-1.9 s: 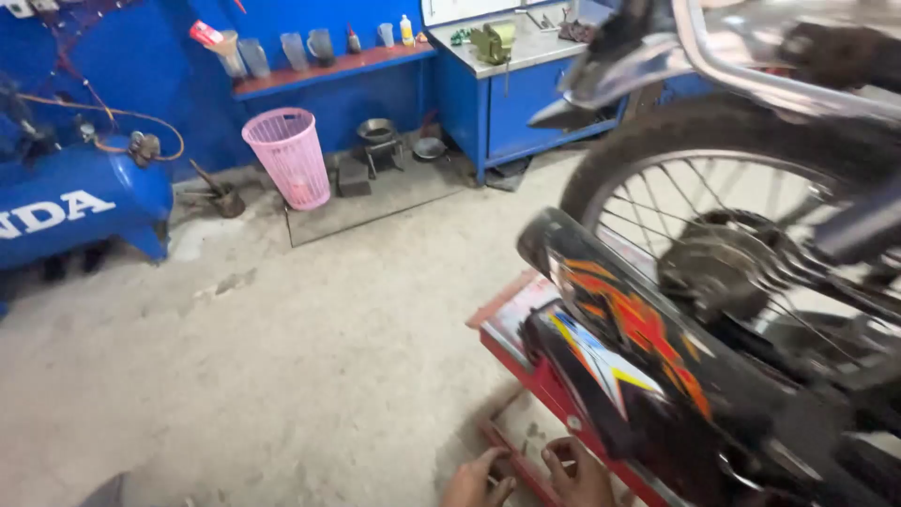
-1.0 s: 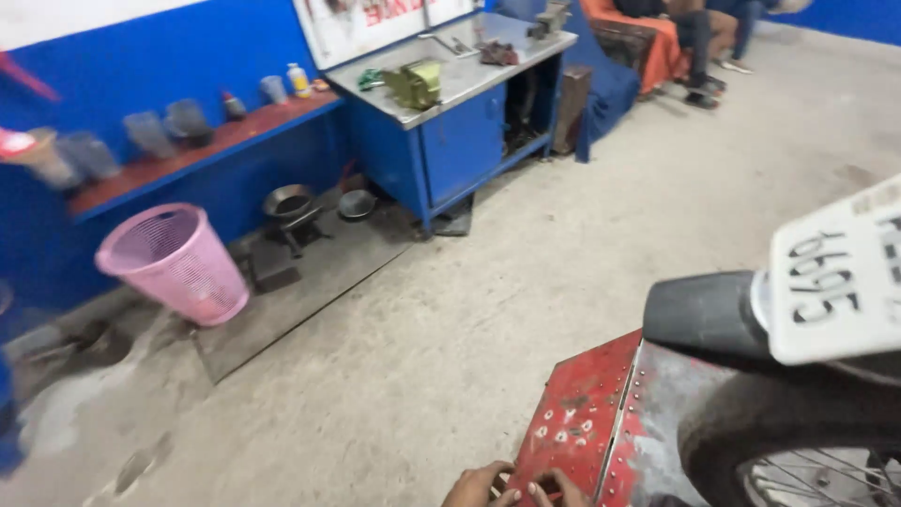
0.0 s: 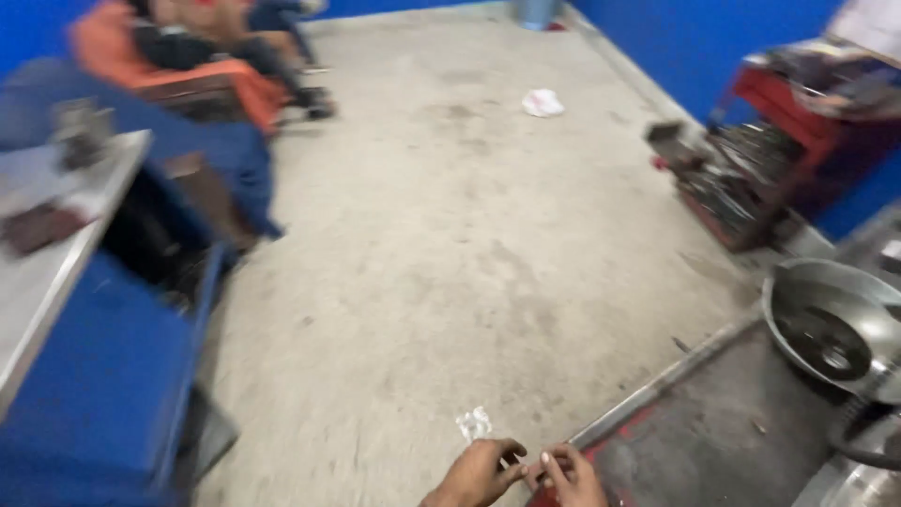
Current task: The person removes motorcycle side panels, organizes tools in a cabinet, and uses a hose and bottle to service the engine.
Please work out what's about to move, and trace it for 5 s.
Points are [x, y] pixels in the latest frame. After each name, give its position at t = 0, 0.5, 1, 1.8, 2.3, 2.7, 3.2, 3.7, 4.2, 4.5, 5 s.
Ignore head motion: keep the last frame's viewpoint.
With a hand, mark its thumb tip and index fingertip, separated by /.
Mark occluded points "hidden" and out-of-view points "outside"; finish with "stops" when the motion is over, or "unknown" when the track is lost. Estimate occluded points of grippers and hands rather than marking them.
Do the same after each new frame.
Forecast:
white chain guard half: hidden [789, 54] [789, 54] [789, 54] [789, 54] [798, 51] [800, 46] [793, 40] [794, 31] [790, 26] [814, 5]
black chain guard half with blue decal: hidden [857, 95] [857, 95] [857, 95] [857, 95] [857, 94] [873, 68] [878, 38] [853, 17] [846, 18] [830, 4]
left hand: [527, 466]/[522, 453] [556, 293]/[555, 292] [634, 185]/[638, 189] [765, 92]/[766, 96] [816, 33]/[819, 27] [816, 26]/[795, 28] [831, 18]/[815, 19] [816, 13]/[801, 21] [814, 19]/[804, 7] [811, 8]/[795, 12] outside/[821, 4]
right hand: [544, 455]/[543, 457] [595, 298]/[589, 306] [658, 211]/[654, 218] [785, 102]/[781, 107] [857, 58]/[877, 58] [863, 78]/[879, 97] [875, 59]/[888, 71] [868, 38]/[884, 45] [843, 20]/[858, 26] [835, 21]/[850, 28] [822, 4]/[831, 13]

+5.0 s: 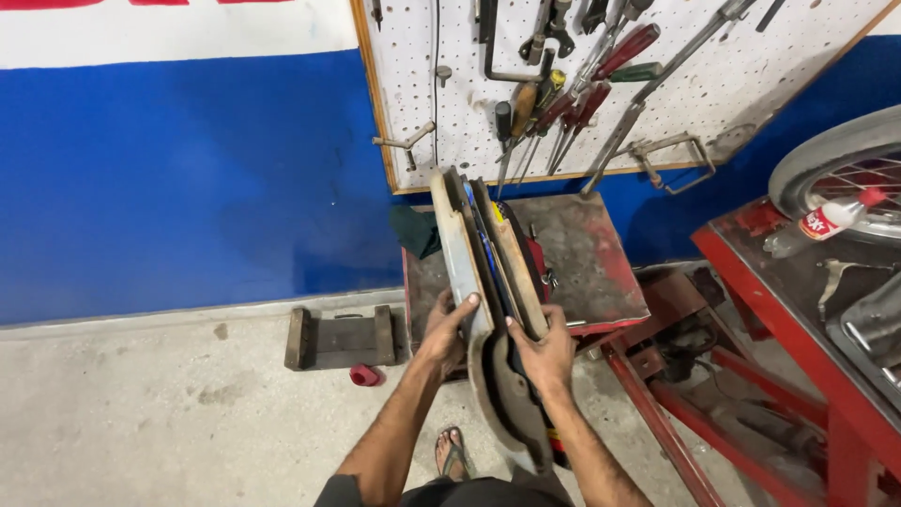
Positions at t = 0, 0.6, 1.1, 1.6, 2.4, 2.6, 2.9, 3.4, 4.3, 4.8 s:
white chain guard half: [476, 310] [449, 341] [369, 404] [268, 377] [347, 362] [348, 356] [345, 360] [330, 361] stops
black chain guard half with blue decal: [521, 310] [504, 353] [423, 395] [314, 385] [368, 367] [367, 365] [364, 364] [344, 354] stops
dark side panel with colorful decals: [512, 237] [512, 237] [512, 237] [512, 237] [512, 237] [512, 237] [512, 237] [512, 237] [494, 289] [651, 237]
left hand: [480, 291]/[460, 282] [446, 311]/[431, 314] [354, 370]/[375, 366] [263, 352]/[280, 363] [352, 356]/[355, 361] [362, 353]/[359, 358] [366, 352]/[364, 355] [377, 336]/[379, 326] [397, 355]/[389, 336] [400, 354]/[395, 334]
right hand: [509, 319]/[535, 314] [483, 355]/[511, 334] [363, 430]/[413, 356] [263, 390]/[318, 348] [362, 358]/[369, 350] [362, 364]/[368, 348] [360, 363]/[368, 356] [455, 357]/[459, 355] [452, 344]/[465, 330] [636, 306]/[638, 304]

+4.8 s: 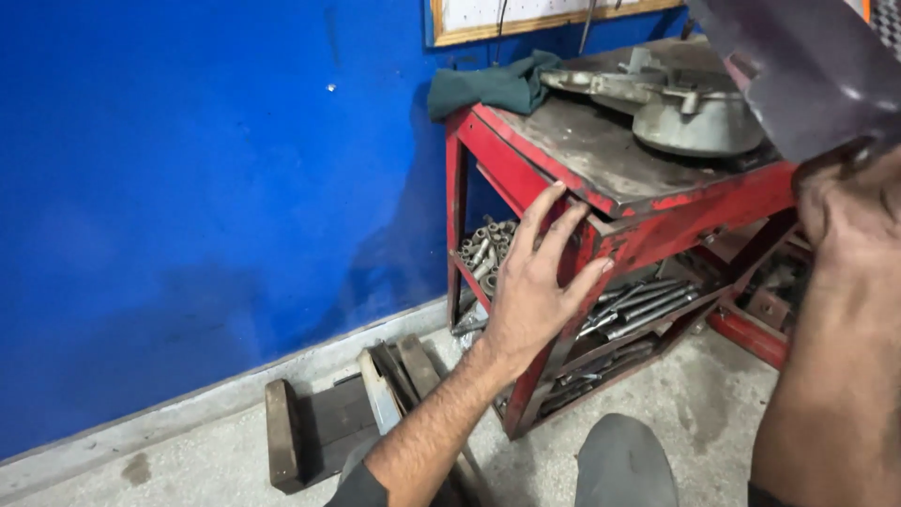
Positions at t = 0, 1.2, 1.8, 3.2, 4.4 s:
dark side panel with colorful decals: [809, 56] [307, 300] [386, 403] [780, 351] [780, 351]
red tool cabinet drawer: [697, 237] hidden hidden [731, 233] [742, 235]
left hand: [607, 257]/[585, 204] [285, 337]/[289, 335] [393, 406]/[368, 417] [749, 204]/[766, 183] [745, 204]/[755, 184]
right hand: [857, 142]/[854, 140] [387, 374]/[383, 353] [431, 408]/[443, 400] [702, 246]/[726, 234] [714, 244]/[703, 247]

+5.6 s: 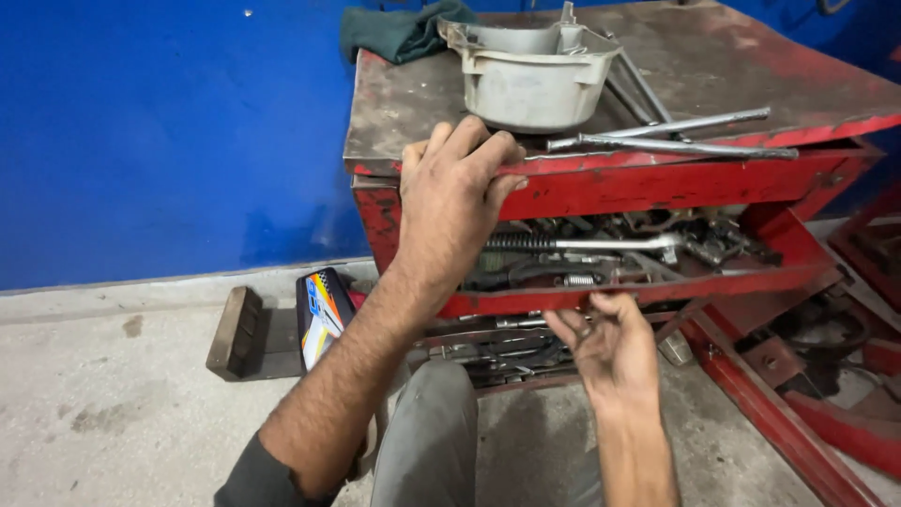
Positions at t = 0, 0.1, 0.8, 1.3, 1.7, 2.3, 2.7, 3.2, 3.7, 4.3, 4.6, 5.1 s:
red tool cabinet drawer: [598, 282] [603, 291] [631, 343] [620, 300] [605, 261] [578, 237] [578, 237] [578, 237] [578, 237] [578, 237] [578, 237] hidden
worn red tool cabinet lid: [598, 87] [598, 87] [598, 87] [598, 87] [605, 85] [609, 29] [605, 45] [611, 35] [591, 73] [580, 92] stops
green hose: hidden hidden hidden hidden hidden [646, 128] [646, 128] [624, 130] [863, 256] outside hidden hidden
left hand: [522, 185]/[516, 165] [516, 183]/[511, 168] [531, 188]/[519, 164] [530, 159]/[555, 114] [490, 147]/[578, 120] [515, 70]/[582, 15] [515, 80]/[571, 42] [551, 73]/[573, 41] [542, 133]/[566, 112] [549, 168]/[566, 135] [675, 112]/[691, 76] unknown
right hand: [598, 301]/[596, 301] [605, 322]/[612, 332] [637, 398]/[644, 406] [613, 333]/[628, 349] [590, 274]/[595, 283] [574, 251]/[561, 260] [677, 144]/[687, 143] [671, 140]/[677, 139] outside/[892, 265] outside outside unknown

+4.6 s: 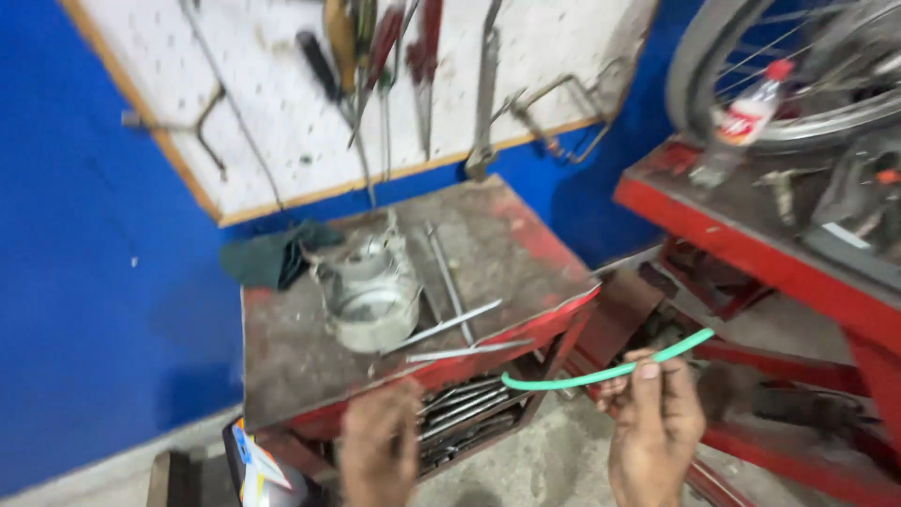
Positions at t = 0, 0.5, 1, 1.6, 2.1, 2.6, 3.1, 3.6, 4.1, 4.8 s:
green hose: [612, 372] outside hidden hidden hidden hidden hidden hidden hidden hidden
left hand: [423, 404]/[426, 384] outside outside unknown
right hand: [646, 365]/[630, 361] outside unknown

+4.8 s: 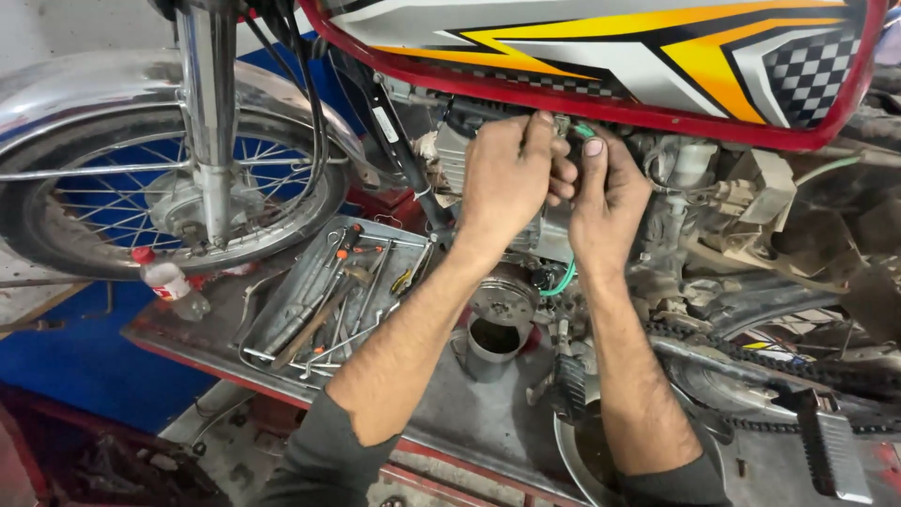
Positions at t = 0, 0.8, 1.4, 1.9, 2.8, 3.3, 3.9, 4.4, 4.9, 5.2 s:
green hose: [573, 262] [581, 250] [580, 258] [585, 248] [574, 259] [577, 217] [606, 213] [602, 249] hidden hidden
left hand: [544, 121]/[566, 155] [552, 119]/[557, 151] [555, 121]/[559, 151] [554, 123]/[559, 155] [553, 123]/[560, 154] [538, 122]/[557, 149] [452, 347]/[455, 363] [431, 375]/[436, 389] [290, 383]/[293, 379] [173, 349]/[168, 342]
right hand: [600, 141]/[573, 128] [603, 128]/[574, 150] [600, 134]/[565, 168] [602, 129]/[574, 155] [597, 131]/[565, 164] [558, 232]/[558, 249] [550, 283]/[558, 278] [490, 344]/[512, 329] [294, 374]/[301, 351] [131, 279]/[137, 257]

